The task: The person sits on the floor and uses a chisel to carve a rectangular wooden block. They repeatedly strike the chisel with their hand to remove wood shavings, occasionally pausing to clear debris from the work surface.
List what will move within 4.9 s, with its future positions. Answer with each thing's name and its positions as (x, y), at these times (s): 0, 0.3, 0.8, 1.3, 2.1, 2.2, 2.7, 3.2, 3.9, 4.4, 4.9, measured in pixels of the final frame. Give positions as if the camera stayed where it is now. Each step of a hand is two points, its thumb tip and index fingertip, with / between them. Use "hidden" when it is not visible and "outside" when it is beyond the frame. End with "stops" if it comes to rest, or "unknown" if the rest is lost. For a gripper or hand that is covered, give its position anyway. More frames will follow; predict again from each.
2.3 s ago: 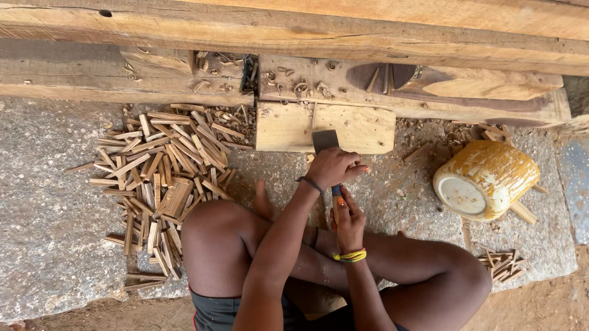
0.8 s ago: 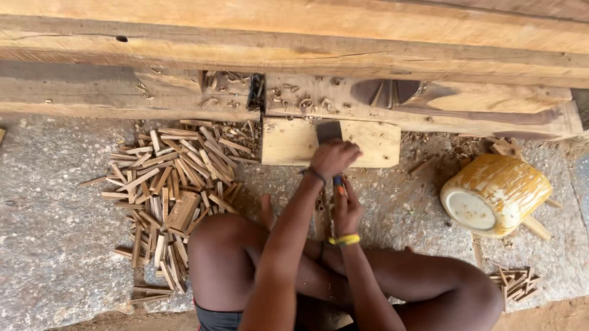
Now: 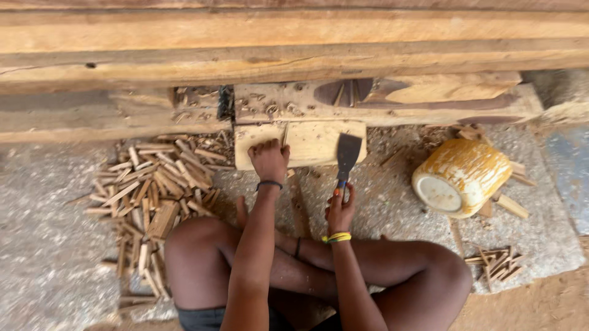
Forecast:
wide-bladed chisel with wooden handle: (344, 169) (338, 169) (336, 163) (334, 162) (361, 173) (360, 175) (367, 180) (356, 172) (382, 191) (446, 321) (428, 298)
thin shaved wooden stick: (284, 134) (290, 131) (343, 87) stops
left hand: (287, 146)/(277, 148) (287, 142)/(281, 146) (339, 101)/(330, 105) (334, 108)/(316, 94) (350, 133)/(350, 126) (347, 142)/(350, 134) (235, 147)/(226, 131) (309, 123)/(309, 104) (134, 279)/(114, 277) (188, 326)/(170, 323) (212, 298)/(196, 290)
right hand: (337, 191)/(346, 183) (331, 190)/(341, 181) (327, 187)/(339, 176) (326, 186)/(337, 176) (351, 189)/(354, 187) (352, 190)/(354, 189) (360, 192)/(363, 191) (349, 187)/(354, 184) (370, 219)/(381, 204) outside/(420, 322) (405, 326)/(406, 307)

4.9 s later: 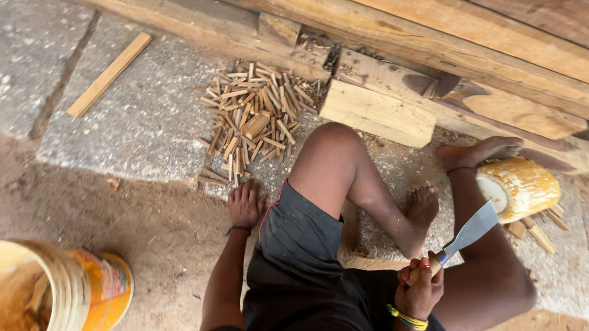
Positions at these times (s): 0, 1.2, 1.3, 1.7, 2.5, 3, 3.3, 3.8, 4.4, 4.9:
wide-bladed chisel with wooden handle: (455, 246) (445, 240) (446, 235) (441, 232) (393, 164) (393, 149) (385, 154) stops
short brown wooden stick: hidden hidden hidden hidden (312, 91) (352, 103) stops
left hand: (265, 196)/(256, 184) (258, 117)/(256, 106) (260, 115)/(263, 103) (263, 88)/(263, 81) (312, 84)/(312, 77) (358, 98)/(358, 88) (355, 96)/(352, 84) (347, 121)/(351, 108) (351, 121)/(351, 106) (348, 119)/(344, 107)
right hand: (426, 261)/(430, 252) (418, 251)/(425, 245) (415, 250)/(423, 244) (417, 242)/(421, 239) (377, 187)/(381, 182) (380, 165)/(379, 167) (371, 169)/(372, 170) (371, 166)/(373, 166) stops

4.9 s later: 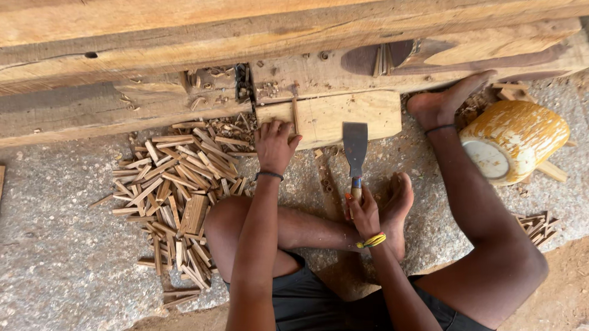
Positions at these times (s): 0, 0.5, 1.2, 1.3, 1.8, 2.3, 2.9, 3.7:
wide-bladed chisel with wooden handle: (355, 168) (336, 174) (339, 177) (340, 174) (334, 177) (337, 177) (345, 175) (330, 180)
left hand: (300, 138)/(288, 125) (304, 135)/(295, 127) (296, 138)/(288, 117) (295, 137)/(288, 118) (300, 138)/(295, 118) (304, 138)/(298, 120) (322, 137)/(303, 110) (357, 175)/(342, 177)
right hand: (347, 194)/(350, 187) (341, 200)/(349, 180) (347, 200)/(347, 183) (346, 202)/(346, 186) (337, 201)/(340, 186) (342, 202)/(342, 190) (349, 200)/(354, 183) (343, 203)/(340, 191)

